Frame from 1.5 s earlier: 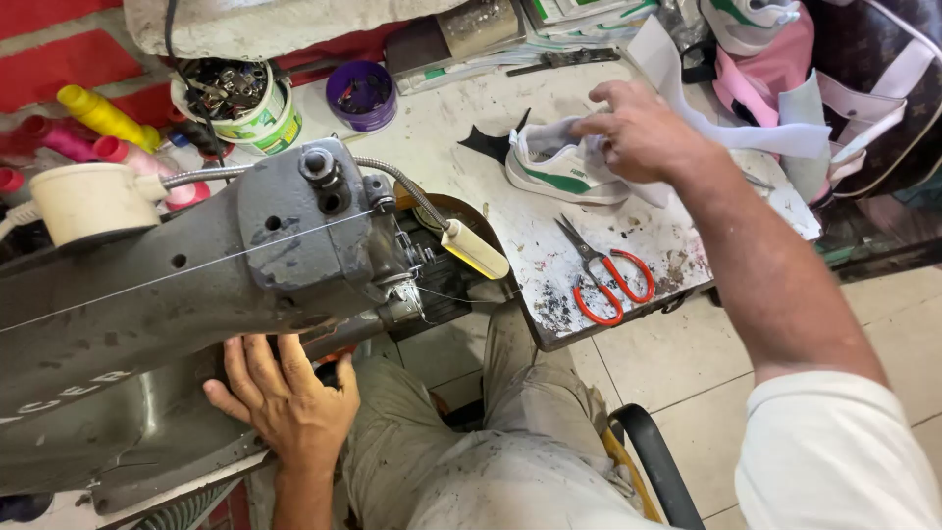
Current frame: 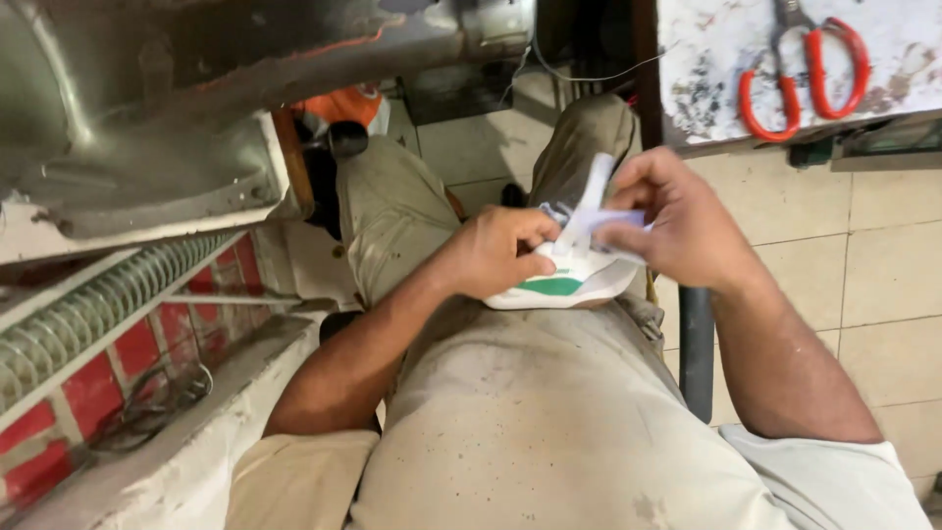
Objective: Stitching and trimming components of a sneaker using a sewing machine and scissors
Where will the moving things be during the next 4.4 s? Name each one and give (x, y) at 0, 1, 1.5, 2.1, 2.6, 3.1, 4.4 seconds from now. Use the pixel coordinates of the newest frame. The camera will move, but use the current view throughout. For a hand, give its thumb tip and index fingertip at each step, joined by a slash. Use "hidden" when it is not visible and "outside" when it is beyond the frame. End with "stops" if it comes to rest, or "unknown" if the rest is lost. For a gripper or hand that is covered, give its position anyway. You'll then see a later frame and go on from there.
white sneaker with green stripe: (567, 274) (559, 264) (551, 264) (545, 267) stops
small white velcro strip: (606, 224) (559, 217) (560, 226) (552, 227) (557, 222) stops
left hand: (550, 266)/(556, 239) (545, 241)/(548, 233) (540, 252)/(546, 236) (533, 248)/(544, 228) (539, 238)/(543, 228) (542, 236)/(546, 229) (537, 227)/(544, 231)
right hand: (596, 239)/(614, 180) (583, 227)/(583, 181) (560, 232)/(572, 201) (560, 223)/(566, 201) stops

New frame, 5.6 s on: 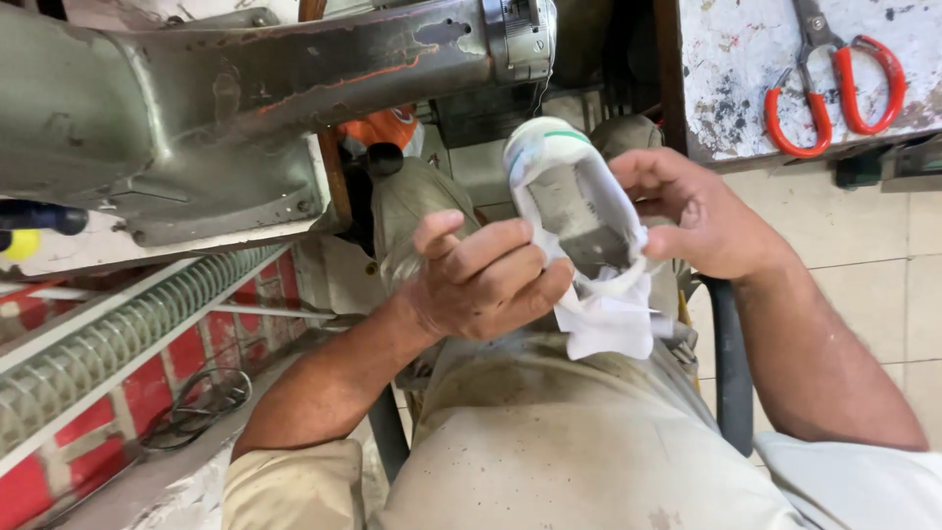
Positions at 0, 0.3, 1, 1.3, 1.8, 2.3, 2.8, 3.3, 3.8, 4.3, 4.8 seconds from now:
white sneaker with green stripe: (580, 221) (585, 218) (610, 216) (601, 224) (565, 285) stops
left hand: (550, 262)/(564, 267) (542, 268)/(558, 282) (555, 270)/(581, 270) (582, 248)/(577, 245) (551, 261)/(543, 262) (543, 261)/(551, 241) (543, 264)/(556, 233) (542, 263)/(549, 239) (544, 261)/(551, 245) (544, 264)/(549, 249) (544, 257)/(548, 248)
right hand: (650, 251)/(605, 180) (651, 290)/(582, 179) (653, 302)/(607, 167) (655, 236)/(639, 161) (588, 236)/(613, 178) (566, 260)/(577, 210) (561, 248)/(578, 211) (563, 248)/(571, 220) stops

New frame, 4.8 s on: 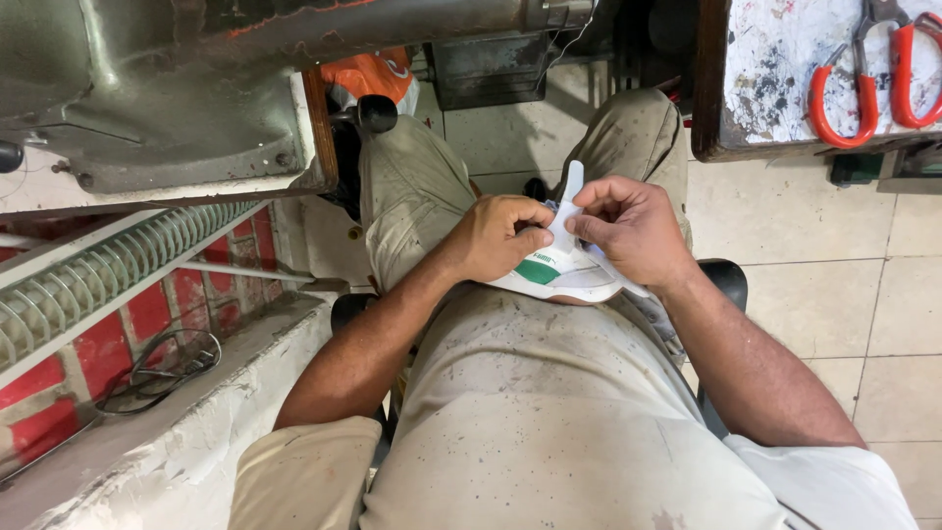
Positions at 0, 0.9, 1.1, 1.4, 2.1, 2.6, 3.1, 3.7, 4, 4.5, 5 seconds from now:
white sneaker with green stripe: (562, 268) (594, 205) (594, 210) (586, 204) (595, 200) (586, 195) (578, 255) stops
small white velcro strip: (564, 224) hidden hidden hidden (600, 263) (605, 262) (580, 214) (584, 216) (583, 218) (584, 216) (595, 211)
left hand: (549, 236)/(553, 227) (600, 262)/(597, 267) (611, 268)/(608, 280) (600, 261)/(606, 269) (596, 253)/(603, 234) (610, 239)/(614, 240) (568, 223)/(567, 214) (555, 237)/(572, 217) (552, 238)/(570, 216) (563, 229)/(572, 217) (574, 233)/(575, 226)
right hand: (566, 227)/(575, 202) (647, 277)/(647, 251) (641, 292)/(634, 266) (607, 284)/(617, 267) (607, 275)/(630, 270) (618, 254)/(630, 241) (604, 232)/(618, 181) (585, 217)/(598, 184) (588, 218)/(599, 192) (584, 218)/(595, 198) (586, 222)/(618, 179)

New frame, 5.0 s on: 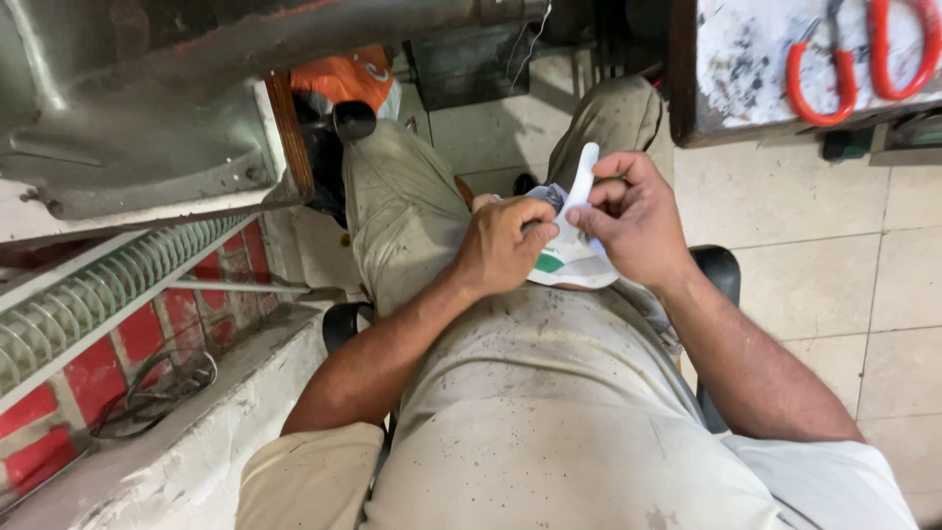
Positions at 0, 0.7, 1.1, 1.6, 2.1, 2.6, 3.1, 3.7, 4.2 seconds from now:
white sneaker with green stripe: (559, 253) outside (846, 10) (812, 29) (810, 23) (818, 13) outside outside outside
left hand: (554, 230)/(555, 222) (845, 60)/(859, 59) (738, 116)/(743, 114) (734, 118)/(719, 104) (736, 121)/(703, 105) (744, 115)/(696, 103) (749, 82)/(712, 64) (747, 85)/(718, 59) (751, 86)/(723, 52)
right hand: (566, 218)/(595, 173) (832, 94)/(880, 86) (791, 136)/(792, 151) outside (914, 68)/(939, 20) (927, 103)/(932, 44) outside (759, 137)/(774, 121) (749, 133)/(769, 120)

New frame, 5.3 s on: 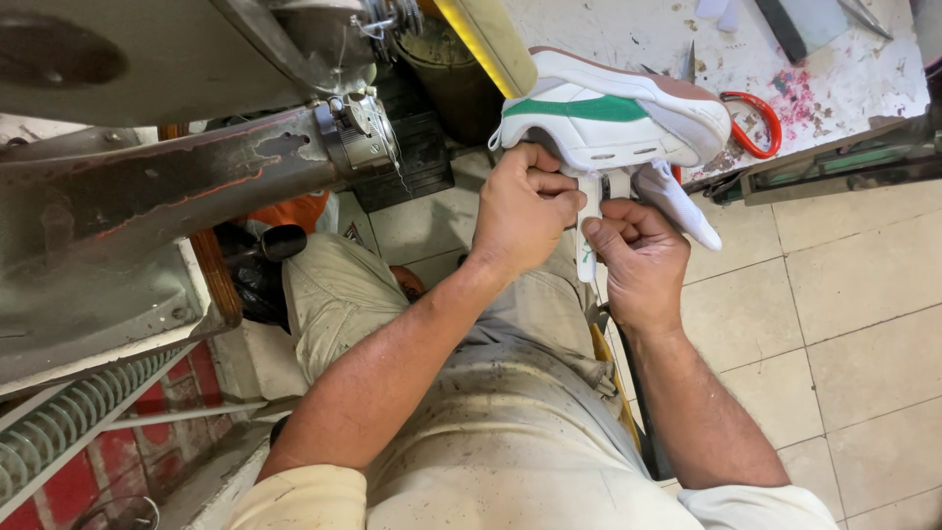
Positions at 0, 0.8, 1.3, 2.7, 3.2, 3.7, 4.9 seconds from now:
red-handled scissors: (726, 115) (726, 115) (726, 115) (717, 160) (717, 168) (595, 339) (590, 311)
right hand: (590, 221)/(606, 208) (728, 134)/(736, 103) (713, 153)/(726, 117) (741, 187)/(726, 129) (713, 197)/(731, 148) (580, 359)/(579, 313) (578, 299)/(573, 288)

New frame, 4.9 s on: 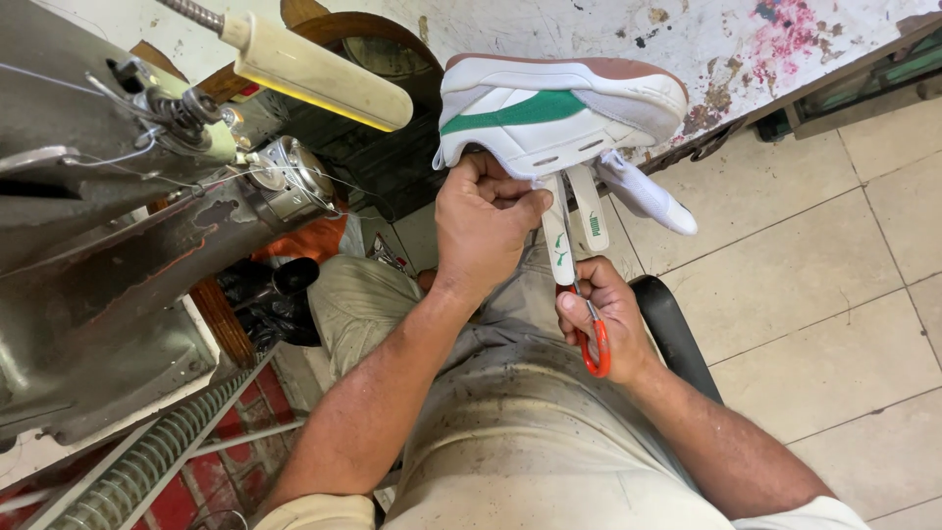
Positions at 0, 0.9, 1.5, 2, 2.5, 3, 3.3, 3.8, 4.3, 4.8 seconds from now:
white sneaker with green stripe: (559, 112) (561, 111) (560, 111) (559, 114) (560, 114) (560, 115) (561, 112) (558, 109) (569, 90) (528, 59)
red-handled scissors: (581, 306) (578, 301) (578, 298) (582, 289) (581, 284) (580, 281) (580, 273) (580, 268) (635, 281) outside
left hand: (540, 192)/(511, 175) (540, 191)/(511, 175) (541, 193)/(512, 176) (539, 194)/(511, 177) (539, 193)/(512, 178) (544, 193)/(516, 175) (544, 191)/(516, 168) (546, 187)/(520, 157) (542, 83)/(506, 44) (539, 105)/(494, 66)
right hand: (564, 297)/(562, 284) (555, 294)/(563, 285) (556, 288)/(565, 280) (555, 280)/(567, 273) (553, 271)/(566, 269) (547, 268)/(562, 269) (549, 251)/(558, 266) (541, 244)/(562, 259) (609, 293)/(631, 257) (714, 17)/outside

